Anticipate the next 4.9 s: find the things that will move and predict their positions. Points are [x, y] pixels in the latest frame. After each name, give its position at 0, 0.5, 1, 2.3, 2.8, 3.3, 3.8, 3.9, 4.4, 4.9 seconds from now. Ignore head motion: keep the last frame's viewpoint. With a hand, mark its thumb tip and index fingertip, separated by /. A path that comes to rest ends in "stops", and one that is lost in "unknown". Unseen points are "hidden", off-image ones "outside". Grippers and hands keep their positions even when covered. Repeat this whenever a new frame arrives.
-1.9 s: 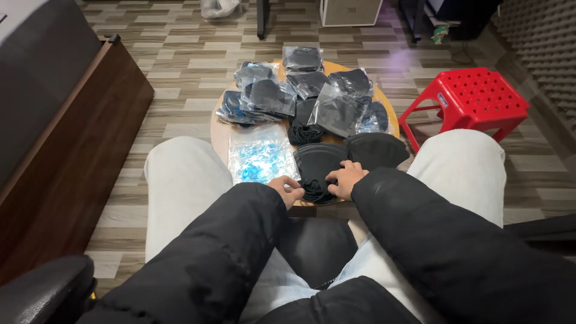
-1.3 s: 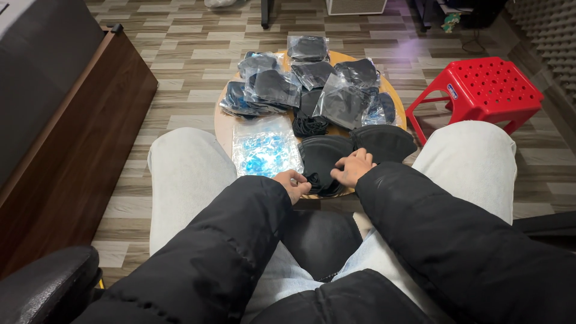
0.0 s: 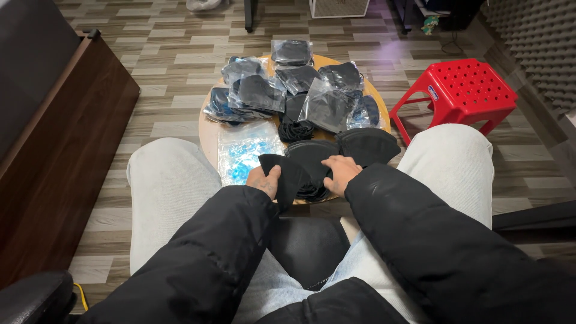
black face mask bunch: [285, 176] [289, 179] [287, 181] [269, 170] [286, 172] [301, 173] [301, 169] [301, 169] [283, 176] [284, 178]
black face mask: [313, 159] [313, 159] [313, 159] [331, 169] [302, 174] hidden hidden hidden hidden hidden
left hand: [280, 163]/[274, 168] [283, 167]/[277, 172] [282, 170]/[278, 174] [255, 163]/[251, 173] [282, 153]/[274, 167] [278, 144]/[287, 142] [271, 142]/[283, 142] [262, 135]/[285, 140] [271, 166]/[263, 174] [272, 166]/[263, 175]
right hand: [325, 179]/[322, 161] [321, 186]/[320, 167] [319, 189]/[322, 173] [344, 152]/[344, 151] [313, 162]/[318, 161] [310, 158]/[309, 163] [308, 152]/[309, 163] [309, 151]/[310, 162] [323, 177]/[322, 168] [320, 193]/[319, 180]

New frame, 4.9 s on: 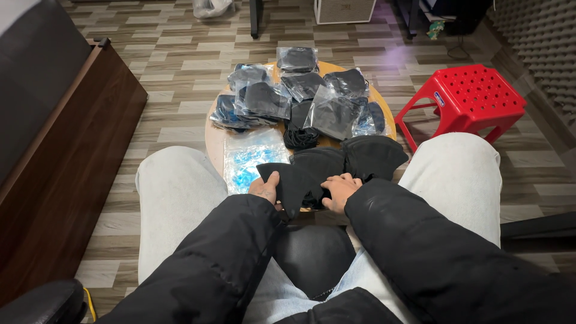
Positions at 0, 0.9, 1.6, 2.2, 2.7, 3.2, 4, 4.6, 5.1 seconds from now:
black face mask bunch: [288, 184] [289, 183] [291, 179] [301, 182] [307, 178] [302, 179] [291, 182] [293, 182] [270, 171]
black face mask: [319, 166] [321, 169] [304, 177] hidden hidden hidden hidden hidden hidden
left hand: [276, 172]/[268, 180] [278, 171]/[269, 179] [288, 164]/[286, 171] [289, 162]/[280, 175] [278, 148]/[288, 147] [295, 170]/[287, 175] [282, 173]/[272, 178] [280, 175]/[270, 180] [256, 165]/[250, 170]
right hand: [324, 199]/[323, 185] [337, 167]/[342, 159] [320, 175]/[325, 173] [316, 169]/[319, 167] [314, 159]/[313, 168] [313, 157]/[312, 170] [321, 191]/[324, 180] [325, 180]/[329, 178] [345, 160]/[342, 155]

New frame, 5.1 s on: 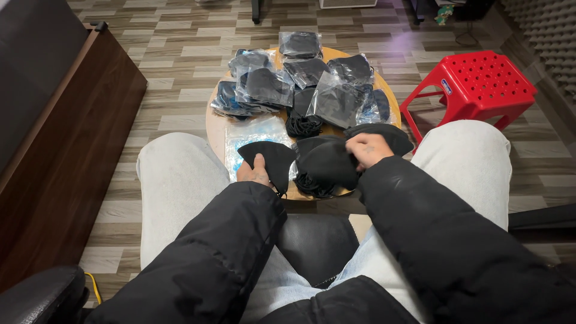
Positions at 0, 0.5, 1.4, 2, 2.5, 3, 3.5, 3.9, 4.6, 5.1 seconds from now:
black face mask bunch: [272, 160] [293, 167] [309, 161] [308, 168] [292, 172] [293, 173] [295, 173] [285, 168] [297, 170] [308, 168]
black face mask: [328, 163] [305, 167] hidden hidden hidden hidden hidden hidden hidden hidden
black face mask: hidden hidden hidden hidden [322, 154] [322, 154] [322, 154] [322, 159] [307, 170] hidden
left hand: [258, 154]/[251, 160] [294, 156]/[289, 157] [270, 130]/[286, 127] [306, 155]/[300, 162] [284, 162]/[274, 166] [287, 161]/[278, 165] [286, 162]/[276, 167] [275, 159]/[268, 165] [293, 151]/[292, 158] [291, 129]/[291, 142]
right hand: [348, 149]/[345, 144] [321, 161]/[327, 160] [322, 145]/[319, 155] [315, 146]/[317, 160] [323, 181]/[325, 166] [325, 185]/[326, 165] [325, 181]/[325, 172] [347, 148]/[349, 135] [322, 160]/[329, 160] [321, 149]/[319, 155]

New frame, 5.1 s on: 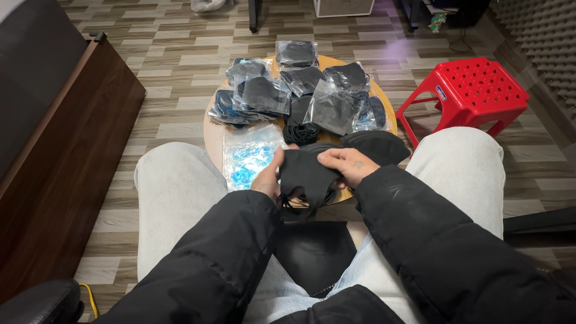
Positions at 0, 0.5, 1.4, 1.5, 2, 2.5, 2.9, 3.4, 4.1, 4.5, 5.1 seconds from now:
black face mask bunch: [306, 176] [306, 174] [286, 175] [287, 176] [289, 178] [289, 177] [289, 176] [281, 170] [304, 178] stops
black face mask: hidden hidden [317, 160] [317, 160] [317, 160] [317, 160] [319, 165] [306, 181] hidden hidden hidden
left hand: [288, 138]/[289, 151] [276, 140]/[292, 142] [277, 165]/[267, 171] [278, 167]/[268, 173] [280, 168]/[268, 171] [283, 167]/[271, 171] [280, 166]/[272, 169] [270, 164]/[264, 167] [296, 155]/[288, 165] [270, 141]/[281, 135] [302, 162]/[296, 168]
right hand: [319, 157]/[317, 163] [316, 154]/[313, 163] [320, 188]/[319, 164] [320, 196]/[318, 171] [320, 190]/[321, 180] [323, 183]/[325, 178] [333, 165]/[326, 165] [321, 173]/[316, 169] [312, 165]/[318, 161] [315, 150]/[310, 160] [310, 152]/[310, 164]

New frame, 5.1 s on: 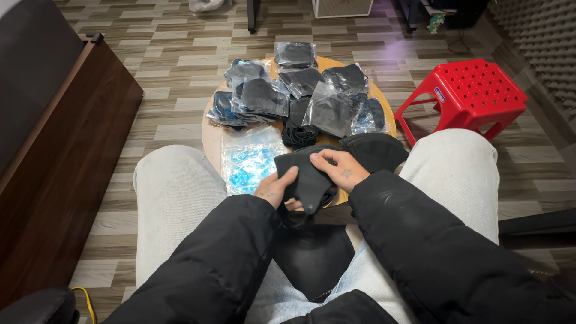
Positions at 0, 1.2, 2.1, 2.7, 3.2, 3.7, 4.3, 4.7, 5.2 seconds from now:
black face mask bunch: [305, 177] [281, 174] [274, 166] [304, 179] [311, 175] [309, 177] [295, 176] stops
black face mask: hidden [319, 165] [329, 197] [309, 179] hidden hidden hidden hidden hidden
left hand: [301, 165]/[295, 171] [276, 166]/[262, 167] [264, 160]/[252, 163] [297, 136]/[293, 165] [278, 144]/[289, 139] [303, 165]/[302, 172] [282, 166]/[276, 172] stops
right hand: [309, 155]/[309, 166] [325, 190]/[323, 178] [333, 173]/[329, 173] [323, 166]/[328, 164] [325, 154]/[320, 162] [315, 152]/[314, 168] [317, 185]/[322, 168] [317, 187]/[325, 181] [321, 187]/[325, 179]

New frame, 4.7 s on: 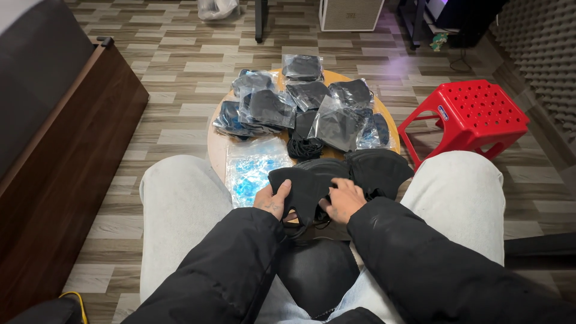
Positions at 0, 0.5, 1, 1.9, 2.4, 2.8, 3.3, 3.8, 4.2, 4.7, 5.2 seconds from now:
black face mask bunch: [301, 189] [301, 190] [291, 186] [310, 190] [315, 187] [316, 189] [302, 189] [294, 187] [294, 187] [295, 186] [283, 178]
black face mask: [326, 172] [326, 172] [320, 187] [313, 190] hidden hidden hidden hidden hidden hidden hidden
black face mask: hidden hidden hidden hidden hidden hidden hidden [323, 175] [323, 175] [324, 177] [319, 212]
left hand: [290, 179]/[284, 183] [291, 180]/[284, 183] [286, 174]/[278, 180] [298, 154]/[294, 178] [284, 158]/[292, 153] [290, 159]/[301, 157] [288, 180]/[282, 186] [288, 177]/[272, 182] [287, 178]/[272, 181] [288, 178]/[273, 181] [274, 170]/[259, 176]
right hand: [320, 200]/[328, 194] [324, 199]/[329, 192] [344, 177]/[341, 168] [324, 181]/[329, 178] [322, 169]/[318, 179] [319, 165]/[314, 179] [329, 171]/[325, 179] [328, 205]/[324, 185] [324, 203]/[325, 192] [324, 197]/[331, 190] [323, 194]/[318, 192]

